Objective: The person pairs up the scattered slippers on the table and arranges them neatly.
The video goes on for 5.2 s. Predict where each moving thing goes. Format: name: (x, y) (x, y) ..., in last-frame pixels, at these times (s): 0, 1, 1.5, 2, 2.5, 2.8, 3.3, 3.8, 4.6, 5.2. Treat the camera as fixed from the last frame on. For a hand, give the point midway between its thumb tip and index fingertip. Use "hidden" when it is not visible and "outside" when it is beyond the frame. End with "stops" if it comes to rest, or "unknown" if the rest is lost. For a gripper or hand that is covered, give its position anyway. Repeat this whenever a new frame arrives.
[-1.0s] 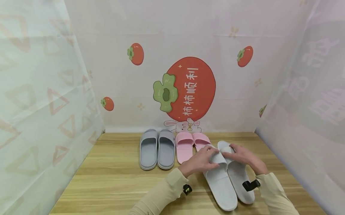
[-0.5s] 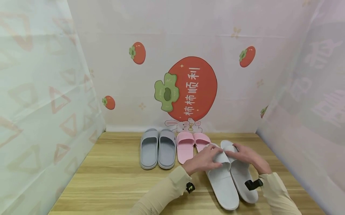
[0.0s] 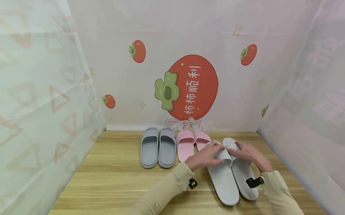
white slide slipper: (222, 175) (222, 166) (224, 163) (224, 162) (225, 160) (225, 159) (225, 156) (225, 154) (224, 151) (224, 150)
white slide slipper: (241, 170) (242, 164) (243, 161) (243, 159) (244, 157) (244, 157) (242, 153) (243, 153) (243, 151) (243, 149)
left hand: (225, 156) (228, 149) (228, 147) (228, 145) (229, 144) (229, 143) (228, 141) (229, 140) (230, 137) (229, 137)
right hand: (233, 147) (235, 141) (236, 139) (236, 137) (237, 137) (237, 136) (237, 134) (238, 133) stops

